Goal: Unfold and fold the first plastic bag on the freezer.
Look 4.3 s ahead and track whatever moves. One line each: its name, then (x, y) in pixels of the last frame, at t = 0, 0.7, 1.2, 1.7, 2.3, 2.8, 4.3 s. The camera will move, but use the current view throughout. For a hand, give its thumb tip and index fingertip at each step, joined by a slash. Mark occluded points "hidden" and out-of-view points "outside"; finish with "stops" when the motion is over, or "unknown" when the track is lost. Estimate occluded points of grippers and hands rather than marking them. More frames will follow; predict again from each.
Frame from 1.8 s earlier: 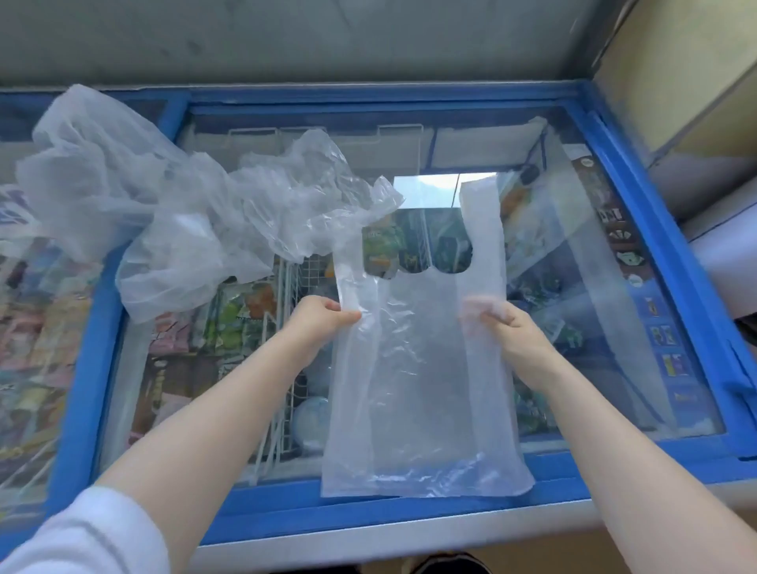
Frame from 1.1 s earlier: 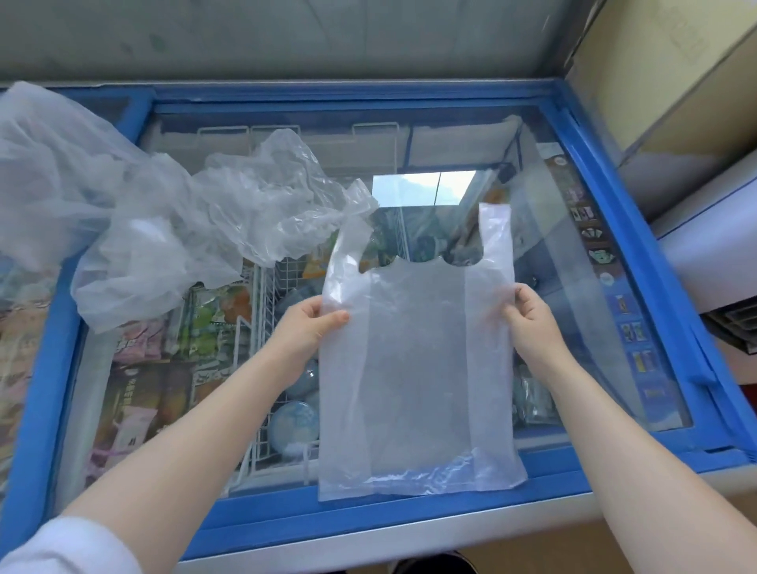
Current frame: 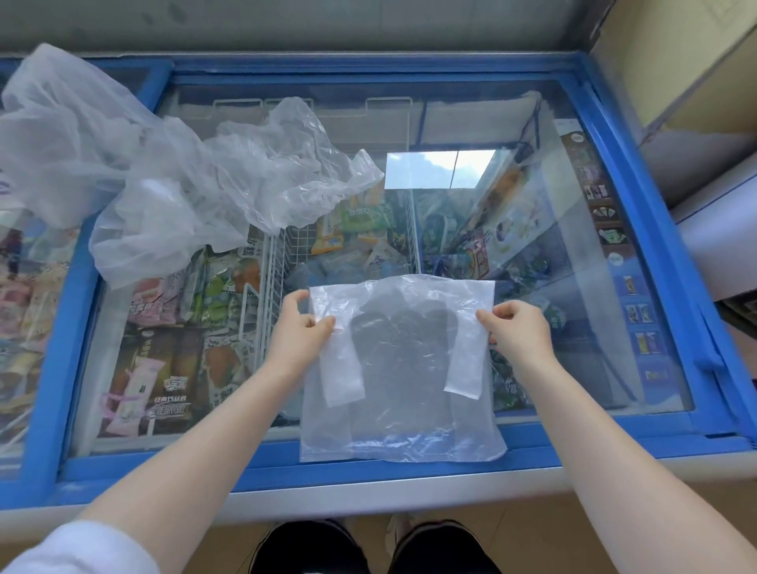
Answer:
translucent plastic bag with handles: (402, 370) (401, 390) (411, 392) (403, 389) (402, 387) (398, 387) (396, 375)
left hand: (332, 313)/(309, 288) (319, 393)/(316, 398) (318, 412)/(298, 377) (345, 361)/(347, 323) (375, 367)/(367, 328) (424, 365)/(423, 320) (405, 368)/(411, 333)
right hand: (477, 308)/(483, 318) (481, 399)/(497, 391) (321, 378)/(317, 333) (366, 349)/(355, 306) (435, 327)/(445, 291) (485, 394)/(493, 408) (423, 335)/(421, 306)

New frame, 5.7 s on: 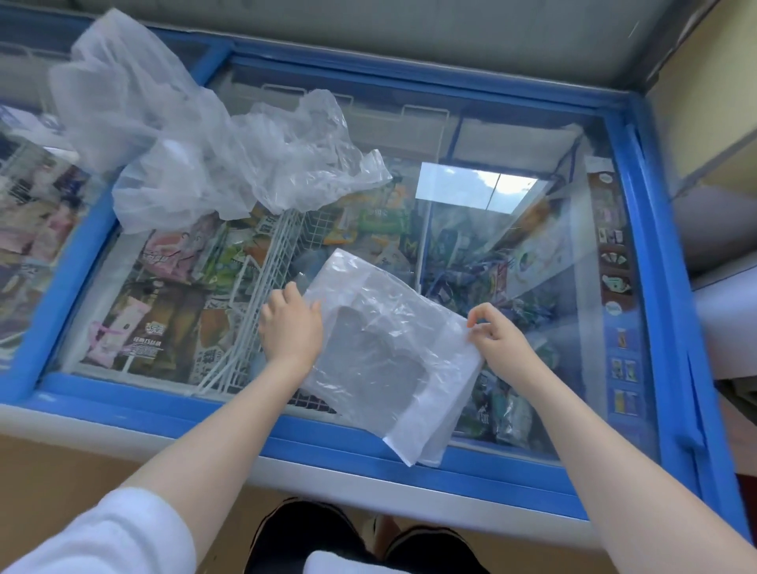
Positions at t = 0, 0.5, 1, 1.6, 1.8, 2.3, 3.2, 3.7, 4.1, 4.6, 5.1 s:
translucent plastic bag with handles: (386, 353) (354, 326) (356, 338) (370, 330) (376, 334) (372, 351) (353, 312) (349, 314) (344, 320) (347, 320) (351, 318)
left hand: (312, 301)/(287, 287) (372, 260)/(371, 218) (391, 344)/(408, 325) (321, 308)/(317, 313) (336, 302)/(330, 290) (353, 316)/(341, 301) (351, 318)/(343, 285) (344, 328)/(325, 295) (342, 341)/(320, 299) (359, 322)/(344, 282) (350, 337)/(326, 274)
right hand: (476, 332)/(466, 331) (449, 387)/(419, 368) (422, 345)/(418, 351) (409, 271)/(414, 283) (418, 277)/(419, 286) (396, 285)/(416, 298) (413, 299)/(413, 301) (330, 304)/(337, 276) (351, 310)/(366, 277) (363, 309)/(372, 275) (372, 300)/(391, 263)

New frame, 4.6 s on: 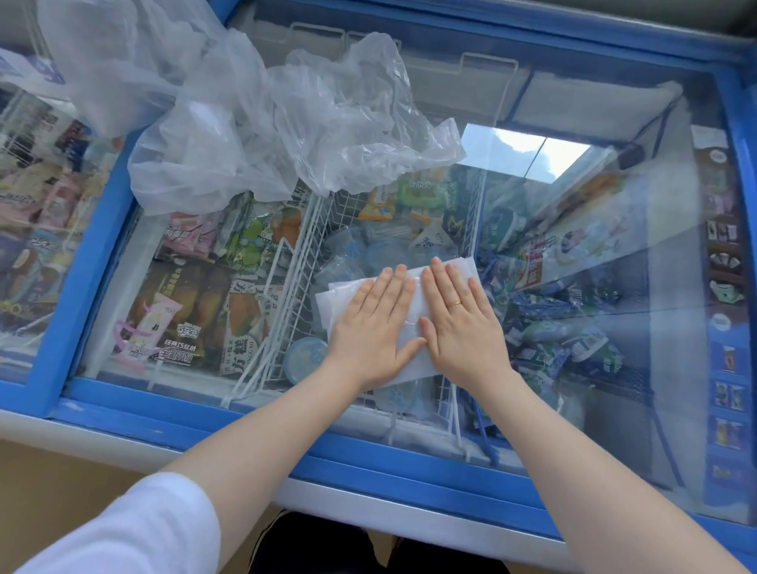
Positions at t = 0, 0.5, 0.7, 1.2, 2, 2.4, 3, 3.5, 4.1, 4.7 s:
translucent plastic bag with handles: (405, 324) (410, 324) (410, 325) (413, 323) (408, 359) (393, 367) (385, 334) (395, 329) (401, 325) (388, 333)
left hand: (420, 330)/(400, 278) (411, 348)/(381, 270) (398, 369)/(366, 284) (395, 376)/(372, 283) (442, 394)/(447, 328) (384, 358)/(374, 296) (356, 310)/(359, 310) (374, 348)/(377, 333) (375, 364)/(361, 318) (375, 358)/(348, 308)
right hand: (424, 313)/(433, 272) (438, 305)/(456, 258) (441, 302)/(458, 256) (449, 287)/(458, 245) (467, 396)/(454, 357) (431, 389)/(448, 383) (411, 295)/(435, 309) (414, 285)/(436, 311) (341, 357)/(343, 308) (406, 318)/(415, 276)

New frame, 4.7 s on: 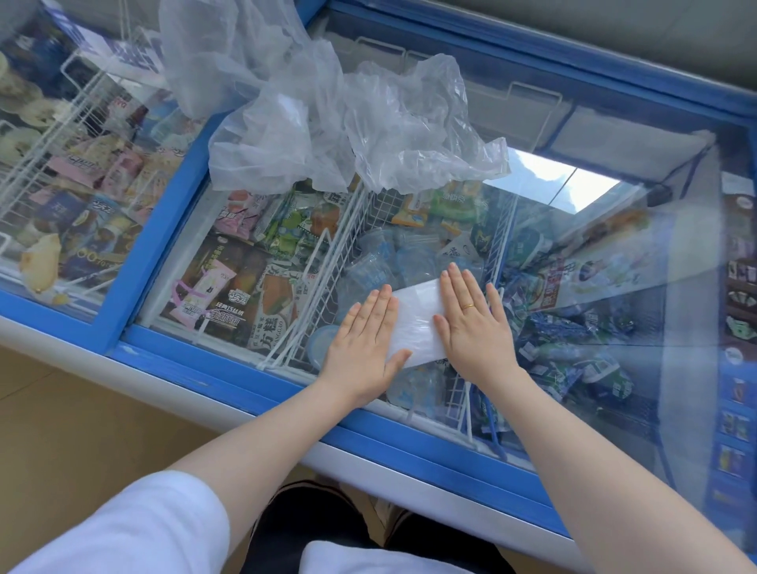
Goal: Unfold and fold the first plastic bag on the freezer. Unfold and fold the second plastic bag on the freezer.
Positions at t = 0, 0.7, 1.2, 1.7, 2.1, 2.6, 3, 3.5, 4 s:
translucent plastic bag with handles: (420, 323) (422, 321) (417, 313) (536, 237) (568, 220) stops
translucent plastic bag with handles: (419, 128) (419, 128) (419, 128) (419, 128) (419, 128) (419, 128) (393, 147) (393, 247) (357, 245)
left hand: (405, 345)/(385, 297) (402, 353)/(401, 305) (397, 374)/(411, 297) (515, 225)/(495, 216) (535, 220)/(511, 205) (396, 179)/(400, 161) (356, 207)/(360, 143) (370, 163)/(371, 182) (306, 167)/(337, 181)
right hand: (438, 312)/(449, 276) (442, 341)/(437, 299) (459, 315)/(450, 302) (555, 241)/(569, 235) (597, 219)/(616, 202) (414, 182)/(428, 131) (380, 199)/(387, 212) (493, 158)/(468, 157) (392, 231)/(401, 208)

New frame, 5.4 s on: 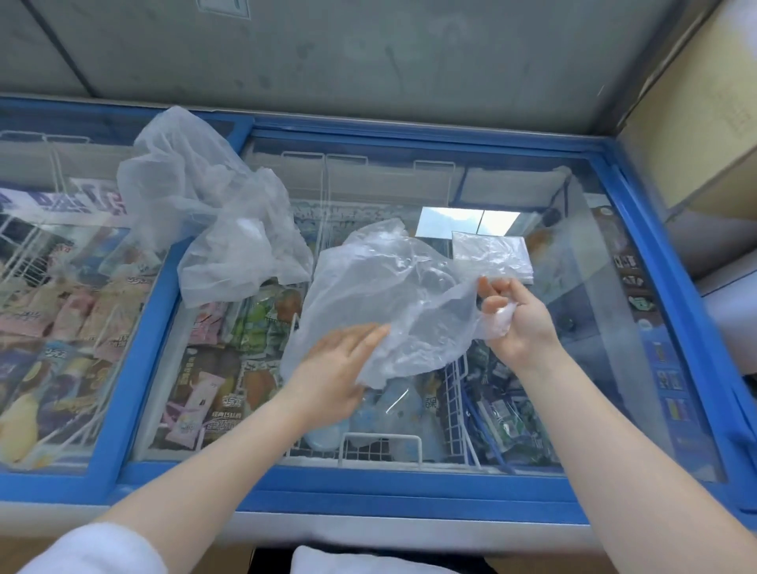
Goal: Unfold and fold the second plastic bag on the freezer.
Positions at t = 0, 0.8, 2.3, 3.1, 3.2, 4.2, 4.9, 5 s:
translucent plastic bag with handles: (388, 305) (337, 415) (344, 425) (384, 401) (385, 392) (375, 363) (412, 379) (419, 371)
left hand: (367, 381)/(382, 318) (304, 349)/(308, 334) (388, 339)/(379, 329) (390, 320)/(384, 305) (380, 306)/(372, 321) (339, 343)/(344, 338) (326, 382)/(291, 348) (346, 370)/(324, 333)
right hand: (504, 277)/(498, 283) (475, 280)/(471, 269) (455, 313)/(458, 319) (516, 275)/(505, 279) (503, 255)/(496, 258) (406, 437)/(412, 326) (440, 346)/(447, 358) (448, 349)/(452, 349)

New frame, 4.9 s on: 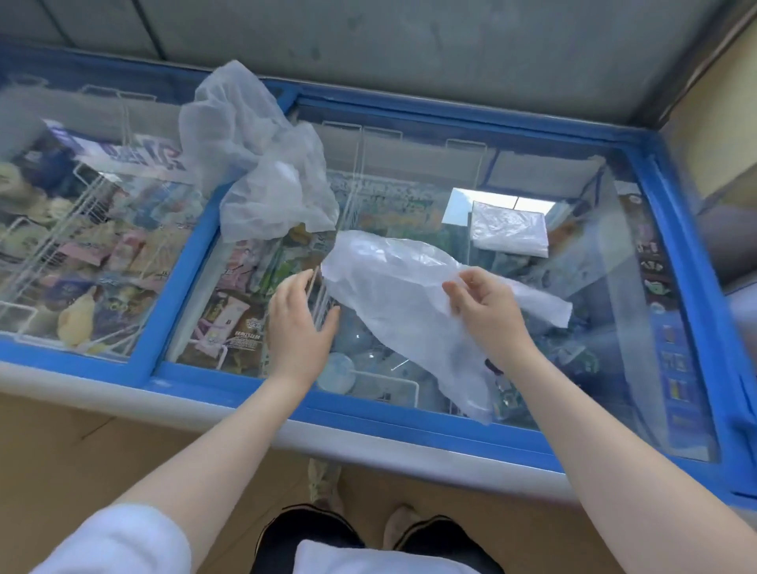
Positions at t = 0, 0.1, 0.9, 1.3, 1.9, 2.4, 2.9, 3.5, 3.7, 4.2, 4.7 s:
translucent plastic bag with handles: (414, 310) (422, 303) (435, 286) (418, 283) (414, 311) (417, 299) (415, 328) (390, 336) (373, 318) (344, 315) (373, 322)
left hand: (337, 306)/(310, 272) (356, 297)/(340, 262) (336, 255)/(352, 239) (331, 293)/(333, 282) (312, 328)/(330, 301) (324, 330)/(330, 320) (323, 355)/(331, 364) (336, 320)/(337, 284) (319, 304)/(311, 263) (293, 286)/(292, 252) (351, 302)/(341, 255)
right hand: (444, 282)/(448, 292) (449, 284)/(454, 284) (487, 294)/(498, 305) (506, 311)/(502, 314) (522, 378)/(503, 357) (572, 350)/(559, 313) (550, 389)/(532, 385) (328, 256)/(336, 240) (327, 239)/(348, 234) (324, 238)/(329, 218) (405, 279)/(416, 255)

